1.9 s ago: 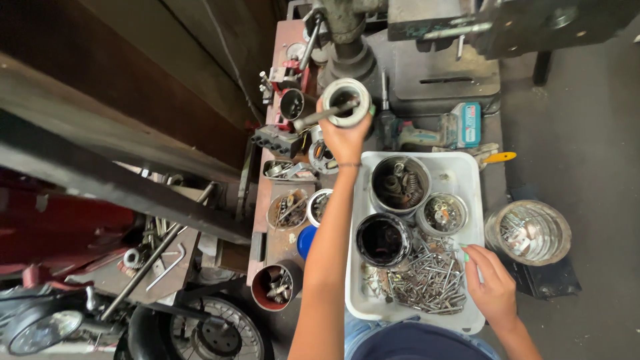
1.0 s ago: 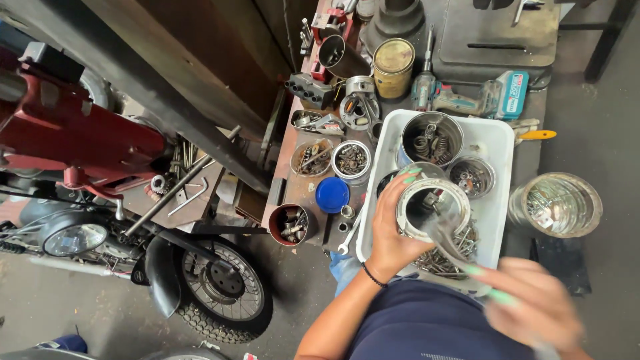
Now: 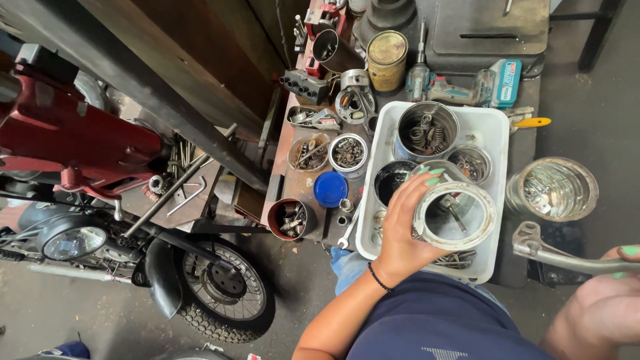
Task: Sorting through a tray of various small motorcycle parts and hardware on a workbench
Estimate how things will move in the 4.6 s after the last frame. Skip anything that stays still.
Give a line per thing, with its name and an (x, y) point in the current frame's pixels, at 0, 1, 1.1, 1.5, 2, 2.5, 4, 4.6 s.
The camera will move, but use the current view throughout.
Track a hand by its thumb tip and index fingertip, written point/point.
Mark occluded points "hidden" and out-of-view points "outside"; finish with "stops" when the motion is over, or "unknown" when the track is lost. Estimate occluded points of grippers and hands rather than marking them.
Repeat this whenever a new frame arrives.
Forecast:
silver paint can with white rim: (453, 214) (445, 205) (440, 199) (398, 67) (389, 28) (387, 29) (379, 59) (379, 59)
metal motorcycle brake lever: (572, 260) (470, 240) (461, 224) (421, 76) (404, 25) (400, 15) hidden hidden
left hand: (467, 238)/(433, 185) (462, 239)/(429, 181) (461, 232)/(425, 174) (420, 86)/(373, 57) (406, 42)/(368, 24) (405, 54)/(361, 33) (420, 248)/(421, 241) (417, 239)/(425, 233)
right hand: outside/(622, 261) (465, 232)/(454, 216) (456, 229)/(466, 195) (480, 208)/(489, 181) (512, 195)/(521, 172) (506, 205)/(513, 185) (449, 245)/(438, 235) (435, 234)/(437, 229)

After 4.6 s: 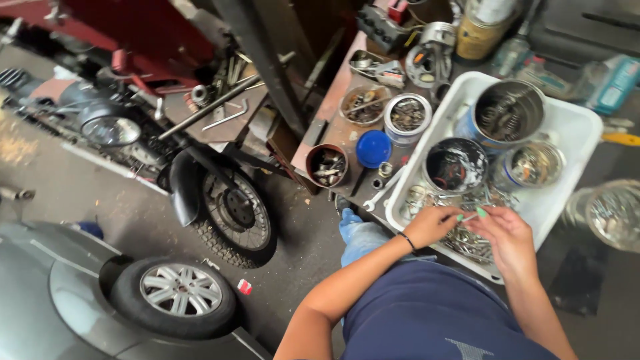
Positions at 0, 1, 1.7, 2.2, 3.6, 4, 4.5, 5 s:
blue plastic lid: (374, 149) (374, 149) (369, 146) (368, 125) (448, 191) (515, 186) (578, 168) (533, 164)
red-brown cup of spark plugs: (328, 166) (328, 166) (328, 166) (328, 166) (328, 166) (330, 161) (334, 151) (337, 153)
small silver bolt: (470, 217) (623, 217) hidden hidden hidden hidden hidden hidden
left hand: (457, 218)/(466, 214) (376, 146)/(369, 148) (358, 138)/(352, 133) (355, 124)/(347, 122) (393, 181)/(380, 157) (346, 175)/(335, 141) (351, 162)/(337, 131) (370, 168)/(356, 135)
right hand: (481, 217)/(485, 213) (632, 225)/(633, 215) (611, 226)/(621, 217) (545, 202)/(551, 192) (472, 201)/(465, 193) (530, 203)/(521, 209) (588, 186)/(593, 180) (550, 176)/(567, 170)

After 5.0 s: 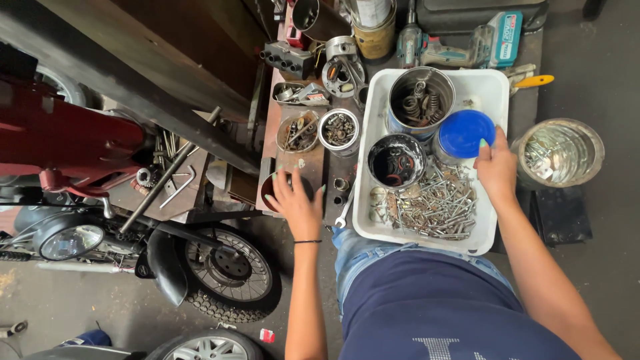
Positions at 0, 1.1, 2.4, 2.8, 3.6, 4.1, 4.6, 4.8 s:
small thin screw: hidden hidden (433, 200) (435, 202) (467, 135) stops
left hand: (322, 193)/(295, 169) (372, 204)/(374, 192) (444, 205)/(440, 192) (440, 211)/(439, 198) (421, 220)/(418, 204) (393, 224)/(394, 215) (401, 221)/(403, 212) (413, 218)/(416, 208)
right hand: (484, 140)/(497, 128) (443, 201)/(436, 191) (443, 200)/(442, 185) (445, 200)/(444, 185) (470, 139)/(478, 126) (436, 207)/(429, 200) (438, 203)/(429, 195) (455, 195)/(448, 184)

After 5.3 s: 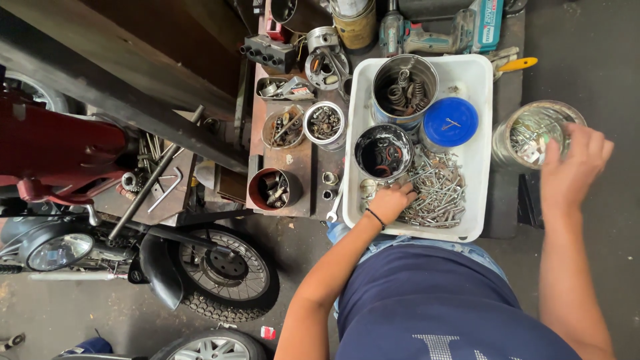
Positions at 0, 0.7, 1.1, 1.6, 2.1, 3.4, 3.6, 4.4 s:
left hand: (405, 198)/(410, 197) (405, 203)/(406, 200) (413, 200)/(411, 194) (446, 163)/(443, 159) (436, 141)/(441, 133) (408, 185)/(417, 189) (404, 193)/(410, 191) (406, 183)/(415, 181)
right hand: (552, 142)/(565, 127) (447, 183)/(444, 175) (417, 209)/(415, 182) (450, 182)/(457, 161) (563, 151)/(563, 139) (428, 166)/(422, 158) (423, 176)/(415, 171) (439, 168)/(436, 155)

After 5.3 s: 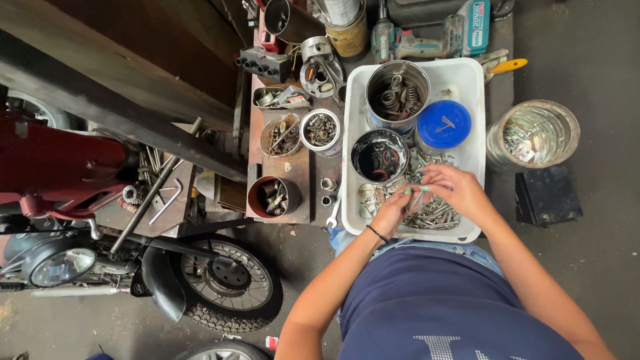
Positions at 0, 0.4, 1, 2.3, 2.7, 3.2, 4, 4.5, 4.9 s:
bunch of long silver bolts: (410, 201) (402, 207) (417, 189) (383, 177) (396, 204) (400, 198) (413, 183) (416, 186) (405, 174)
left hand: (411, 189)/(422, 186) (408, 191)/(414, 194) (413, 177)/(426, 172) (392, 157)/(407, 155) (402, 191)/(410, 192) (407, 185)/(415, 193) (416, 172)/(425, 170) (426, 179)/(434, 177) (414, 168)/(421, 158)
right hand: (427, 189)/(425, 168) (431, 194)/(420, 183) (438, 170)/(439, 155) (388, 219)/(394, 213) (407, 206)/(418, 196) (431, 180)/(418, 168) (424, 194)/(426, 178) (436, 187)/(442, 172) (447, 187)/(438, 180)

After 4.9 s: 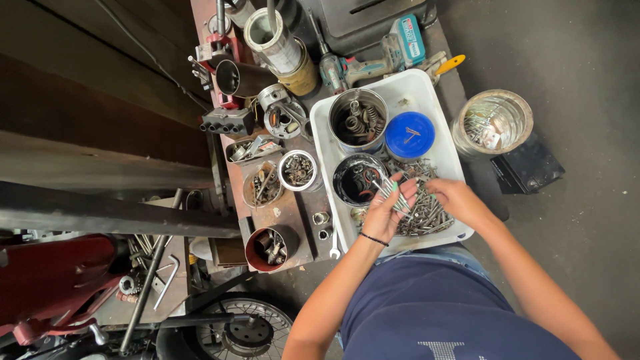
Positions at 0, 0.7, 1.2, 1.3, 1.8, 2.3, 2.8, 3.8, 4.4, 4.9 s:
bunch of long silver bolts: (392, 194) (394, 201) (403, 205) (400, 206) (384, 195) (383, 198) (395, 197) (492, 85) hidden hidden
left hand: (398, 187)/(402, 175) (404, 193)/(406, 182) (399, 187)/(414, 185) (399, 189)/(408, 187) (385, 185)/(390, 177) (384, 188)/(390, 180) (407, 193)/(405, 179) (502, 94)/(505, 79) (490, 144)/(502, 128) (401, 212)/(408, 204)
right hand: (435, 193)/(424, 189) (432, 204)/(422, 194) (431, 188)/(428, 183) (415, 202)/(411, 189) (415, 201)/(408, 194) (426, 193)/(427, 173) (435, 194)/(440, 174) (491, 193)/(484, 188) (453, 208)/(444, 201) (437, 202)/(425, 194)

